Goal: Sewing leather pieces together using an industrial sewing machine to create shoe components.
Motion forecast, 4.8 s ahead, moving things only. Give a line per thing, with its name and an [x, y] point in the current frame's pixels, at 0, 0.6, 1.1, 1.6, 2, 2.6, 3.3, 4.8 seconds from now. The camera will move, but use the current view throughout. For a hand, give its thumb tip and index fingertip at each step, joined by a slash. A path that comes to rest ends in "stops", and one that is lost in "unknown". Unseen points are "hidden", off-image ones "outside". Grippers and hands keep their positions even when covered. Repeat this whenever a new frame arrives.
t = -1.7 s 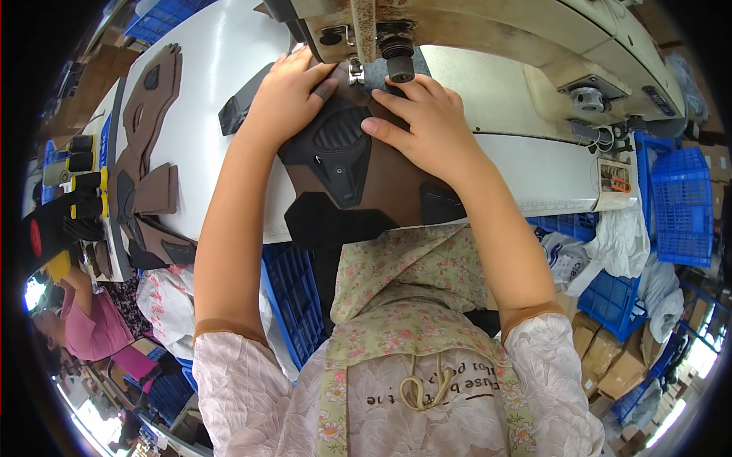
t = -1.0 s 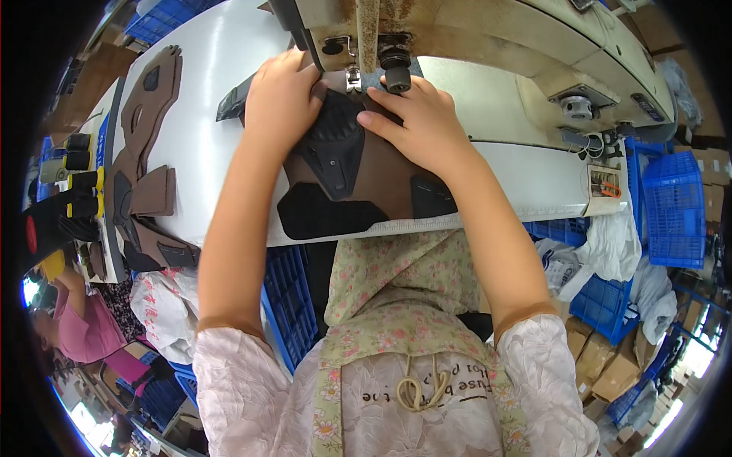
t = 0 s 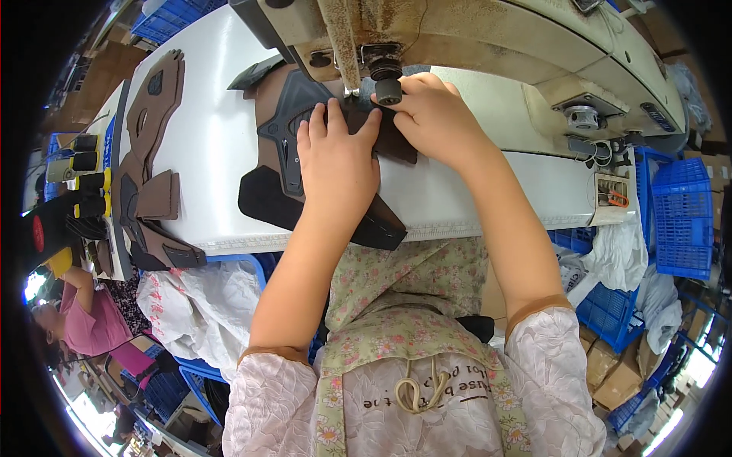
brown leather shoe upper with black patches: [320, 97] [317, 91] [317, 91] [312, 86] [303, 82] [295, 83] [303, 76] [346, 120]
gray sewing machine handwheel: hidden hidden hidden hidden hidden hidden [680, 128] [664, 123]
left hand: [362, 153]/[376, 113] [344, 148]/[365, 122] [345, 147]/[366, 122] [346, 135]/[365, 114] [339, 125]/[363, 103] [343, 124]/[363, 104] [336, 126]/[364, 112] [308, 143]/[336, 113]
right hand: [397, 114]/[382, 101] [403, 116]/[382, 100] [405, 116]/[384, 100] [402, 108]/[382, 92] [401, 102]/[379, 84] [402, 101]/[382, 83] [457, 37]/[455, 23] [670, 149]/[657, 130]

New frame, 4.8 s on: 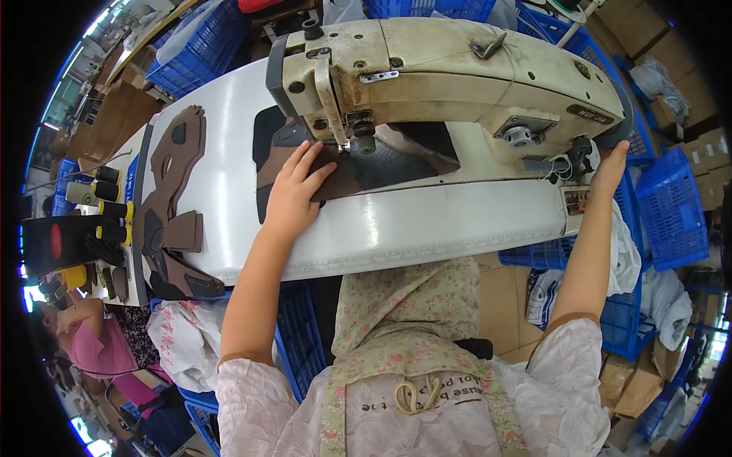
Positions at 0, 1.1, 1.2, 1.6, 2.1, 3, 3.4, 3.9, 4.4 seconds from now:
left hand: [311, 191]/[333, 165] [332, 178]/[336, 158] [330, 179]/[335, 161] [323, 187]/[343, 162] [306, 184]/[333, 164] [305, 182]/[332, 160] [308, 180]/[333, 160] stops
right hand: [628, 142]/[615, 130] [383, 184]/[359, 159] [383, 190]/[358, 164] [372, 183]/[354, 163] [375, 181]/[359, 165] [374, 177]/[359, 162] [378, 181]/[357, 160] [379, 174]/[361, 161] [383, 173]/[360, 156]

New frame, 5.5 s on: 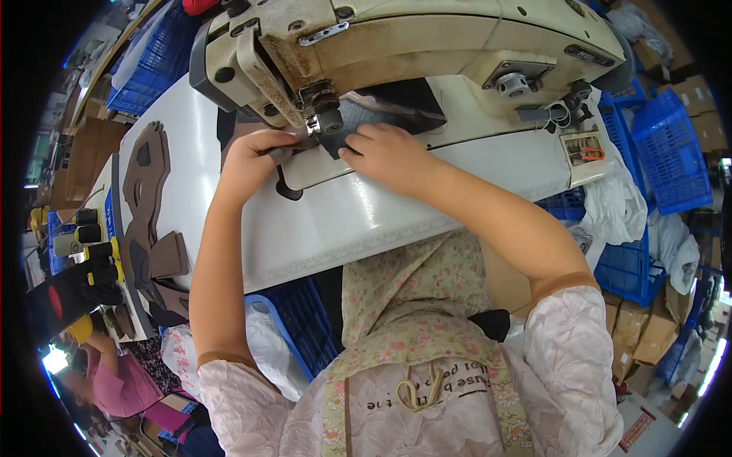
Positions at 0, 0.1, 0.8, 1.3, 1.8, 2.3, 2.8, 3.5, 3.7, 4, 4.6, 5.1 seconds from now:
brown leather shoe upper with black patches: [332, 131] [335, 131] [345, 113] [351, 109] [354, 110] [358, 105] [361, 100] [364, 98] [367, 100] stops
left hand: [281, 159]/[296, 140] [285, 155]/[296, 140] [286, 153]/[296, 138] [282, 153]/[293, 138] [279, 156]/[298, 138] [283, 152]/[303, 133] [282, 145]/[301, 124] stops
right hand: [359, 163]/[350, 154] [360, 164]/[346, 151] [348, 154]/[345, 146] [347, 154]/[346, 149] [337, 150]/[339, 143] [338, 145]/[342, 141] [327, 135]/[331, 129] [326, 130]/[330, 123] [334, 135]/[336, 132] stops

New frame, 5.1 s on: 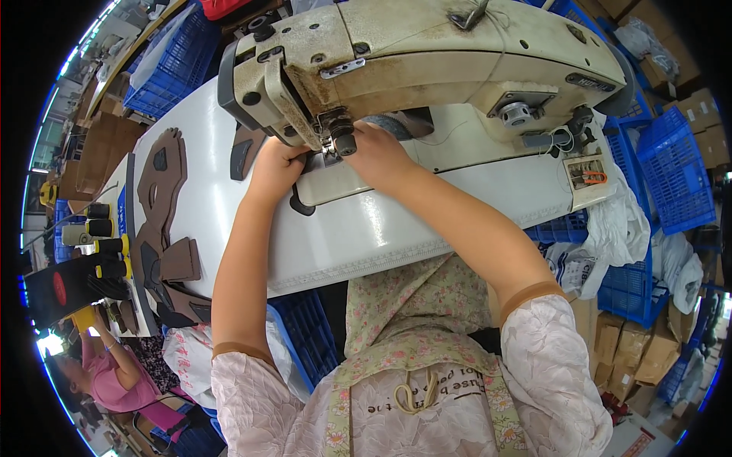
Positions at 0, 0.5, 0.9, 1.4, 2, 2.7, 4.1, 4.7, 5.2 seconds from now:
brown leather shoe upper with black patches: [383, 125] [383, 123] [370, 128] [362, 131] [345, 130] [354, 127] [263, 137] [237, 141] [228, 146]
orange thread snips: [592, 177] [592, 177] [592, 177] [592, 177] [592, 177] [622, 195] [330, 209] [293, 189] [286, 184]
left hand: [297, 159]/[317, 142] [298, 158]/[316, 142] [297, 157]/[312, 142] [296, 160]/[311, 145] [284, 158]/[293, 146] [290, 161]/[306, 142] [314, 168]/[309, 142] [262, 182]/[260, 156] [264, 181]/[259, 158]
right hand: [346, 153]/[347, 150] [352, 161]/[350, 153] [626, 124]/[627, 116] [624, 71]/[617, 84] [610, 152]/[605, 147] [619, 186]/[619, 183] [320, 198]/[326, 168] [294, 157]/[284, 171] [290, 150]/[282, 160]

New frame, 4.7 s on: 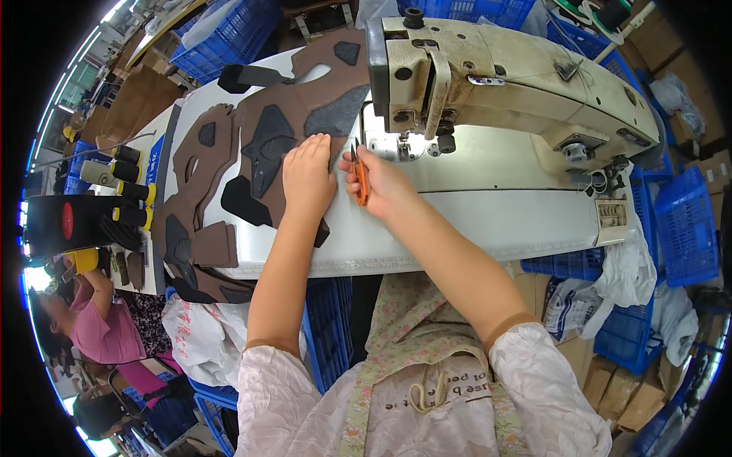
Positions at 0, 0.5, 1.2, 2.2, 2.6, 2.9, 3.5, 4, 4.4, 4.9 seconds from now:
brown leather shoe upper with black patches: [307, 117] [297, 119] [273, 125] [254, 160] [254, 158] [247, 152] [243, 152] [239, 152] [256, 148] [200, 91]
orange thread snips: [360, 175] [356, 168] [614, 219] hidden hidden [616, 221] stops
dark gray tapered leather patch: hidden hidden hidden [590, 101] [590, 106] [599, 113] [599, 113] [608, 123] [674, 147] [649, 256]
left hand: [322, 163]/[327, 137] [324, 162]/[326, 138] [305, 164]/[315, 137] [281, 165]/[290, 137] stops
right hand: [361, 146]/[348, 157] [357, 139]/[347, 146] [608, 218]/[608, 210] [583, 112]/[597, 109] [585, 116]/[594, 111] [602, 107]/[606, 114] [597, 112]/[599, 114] [615, 117]/[612, 119] [664, 141]/[663, 138] [627, 294]/[646, 225]

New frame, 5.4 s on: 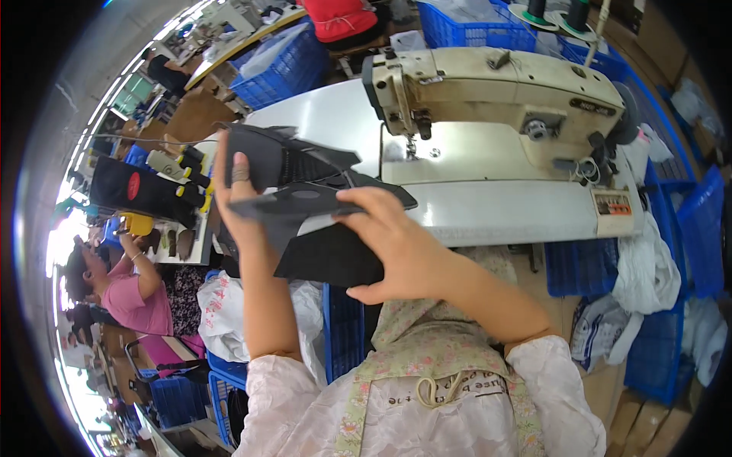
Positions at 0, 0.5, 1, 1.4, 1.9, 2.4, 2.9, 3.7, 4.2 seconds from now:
brown leather shoe upper with black patches: [292, 169] [365, 260] [399, 253] [401, 248] [393, 238] [394, 246] [389, 251] [385, 239] [392, 252]
dark gray tapered leather patch: [297, 206] [523, 249] [529, 241] [531, 241] [510, 233] [435, 218] [422, 222] [403, 202] [404, 192]
stack of brown leather uppers: [245, 210] [245, 210] [245, 210] [245, 184] [259, 157] stops
left hand: [237, 150]/[228, 136] [416, 206]/[389, 192] [257, 238]/[242, 214] [252, 219]/[253, 194] [332, 172]/[339, 142] [421, 207]/[425, 198] [418, 208]/[415, 186] [406, 188]/[387, 181] [401, 206]/[404, 186]
right hand: [363, 292]/[342, 222] [534, 300]/[506, 230] [541, 259]/[520, 230] [549, 260]/[526, 231] [523, 244]/[501, 228] [433, 249]/[464, 206] [465, 197]/[465, 180] [423, 208]/[432, 183] [426, 217]/[431, 188]

